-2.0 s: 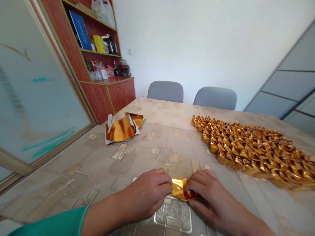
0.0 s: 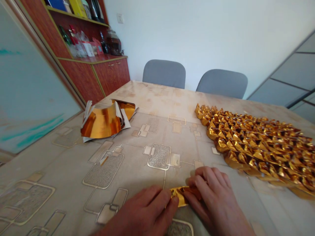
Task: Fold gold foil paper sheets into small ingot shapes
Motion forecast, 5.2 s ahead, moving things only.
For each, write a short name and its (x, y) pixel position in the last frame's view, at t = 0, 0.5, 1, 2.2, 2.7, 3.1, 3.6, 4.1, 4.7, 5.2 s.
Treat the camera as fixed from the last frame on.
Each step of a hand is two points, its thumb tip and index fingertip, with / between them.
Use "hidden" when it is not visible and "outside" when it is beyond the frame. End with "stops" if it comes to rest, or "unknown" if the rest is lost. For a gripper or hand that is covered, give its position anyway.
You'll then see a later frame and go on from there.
folded gold foil paper: (181, 195) (181, 194) (182, 192) (182, 197) (180, 192) (182, 192) (189, 184) (189, 181) (186, 184) (186, 178)
left hand: outside/(177, 204) outside/(182, 203) outside/(182, 210) outside/(184, 216) (172, 197)/(171, 189) (175, 194)/(183, 185) (185, 182)/(180, 187) (191, 180)/(180, 180) (191, 181)/(183, 176) (188, 175)/(179, 174)
right hand: (187, 187)/(190, 191) (186, 186)/(189, 191) (184, 190)/(189, 189) (189, 188)/(188, 190) (190, 189)/(187, 185) (189, 186)/(186, 190) (202, 173)/(198, 181) (203, 180)/(207, 186) (199, 185)/(195, 184) (192, 186)/(192, 194)

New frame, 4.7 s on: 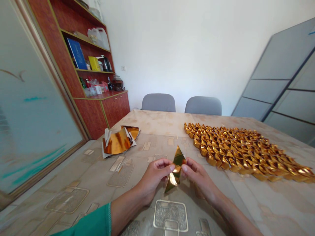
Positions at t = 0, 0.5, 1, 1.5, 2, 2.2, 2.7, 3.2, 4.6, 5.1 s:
left hand: (177, 166)/(174, 168) (175, 163)/(171, 167) (175, 163)/(169, 166) (174, 163)/(166, 163) (177, 168)/(170, 167) (178, 169)/(171, 168) (179, 171)/(172, 169) (180, 172)/(172, 172) stops
right hand: (181, 166)/(182, 171) (178, 169)/(181, 178) (182, 165)/(182, 175) (183, 165)/(183, 173) (180, 176)/(177, 177) (181, 179)/(178, 177) (180, 179)/(179, 177) (184, 184)/(180, 182) (180, 170)/(184, 176) (178, 174)/(182, 178)

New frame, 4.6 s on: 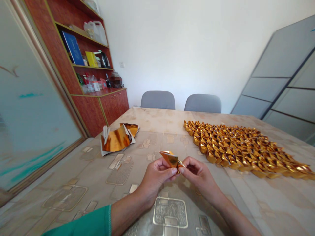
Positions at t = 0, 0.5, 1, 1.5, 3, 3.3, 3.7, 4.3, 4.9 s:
folded gold foil paper: (174, 162) (176, 164) (176, 163) (177, 166) (175, 162) (174, 161) (175, 162) (179, 162) (177, 169)
left hand: (180, 170)/(174, 168) (180, 170)/(174, 170) (179, 169)/(172, 170) (180, 172)/(173, 172) (178, 167)/(176, 167) (177, 166)/(174, 168) (179, 168)/(173, 171) (173, 168)/(180, 167) (174, 168)/(174, 173)
right hand: (180, 167)/(184, 173) (178, 171)/(182, 175) (178, 173)/(181, 177) (177, 175)/(184, 178) (180, 168)/(183, 169) (179, 169)/(184, 176) (177, 169)/(181, 178) (180, 167)/(186, 176) (182, 167)/(184, 173)

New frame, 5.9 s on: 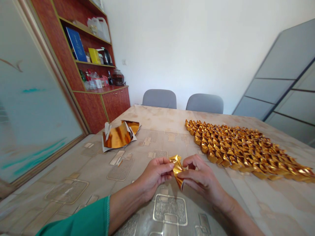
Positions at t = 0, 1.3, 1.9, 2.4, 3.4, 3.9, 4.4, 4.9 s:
folded gold foil paper: (178, 169) (178, 163) stops
left hand: (178, 166)/(172, 166) (180, 167)/(172, 167) (180, 163)/(176, 166) (181, 166)/(178, 168) (182, 167)/(178, 170) (180, 165)/(176, 167) stops
right hand: (181, 180)/(175, 177) (180, 168)/(182, 173) (181, 166)/(185, 172) (182, 166)/(185, 172) (179, 168)/(181, 174) (181, 166)/(182, 169) (180, 168)/(183, 165) (181, 165)/(184, 171)

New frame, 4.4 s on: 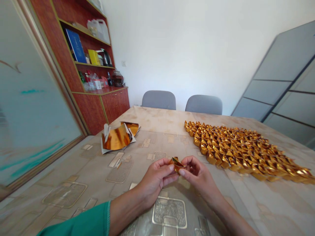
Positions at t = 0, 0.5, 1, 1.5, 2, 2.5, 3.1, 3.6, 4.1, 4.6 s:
folded gold foil paper: (177, 165) (177, 165) (178, 166) (175, 166) (178, 168) (176, 171) (177, 169) (176, 166) stops
right hand: (179, 169)/(182, 167) (180, 167)/(183, 173) (178, 169)/(182, 175) (177, 169)/(181, 180) (179, 168)/(184, 178) (177, 170)/(184, 180) (177, 170)/(183, 180) (175, 174)/(176, 178) (179, 167)/(184, 179) (182, 168)/(183, 176)

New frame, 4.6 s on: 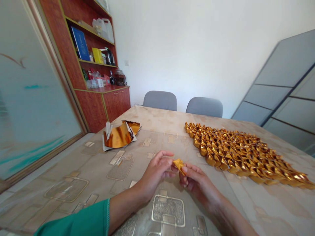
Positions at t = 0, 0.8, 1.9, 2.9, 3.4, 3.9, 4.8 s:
folded gold foil paper: (179, 166) (183, 162) (179, 168) (182, 164) (181, 167) (184, 177) (186, 179)
left hand: (176, 161)/(175, 160) (174, 160)/(173, 156) (178, 164)/(174, 167) (177, 165)/(175, 166) (180, 167)/(176, 167) (182, 174)/(177, 174) (181, 177)/(179, 176)
right hand: (183, 168)/(183, 176) (183, 166)/(188, 177) (178, 170)/(180, 178) (181, 166)/(184, 174) (183, 167)/(183, 176) (185, 171)/(182, 179) (189, 172)/(188, 177)

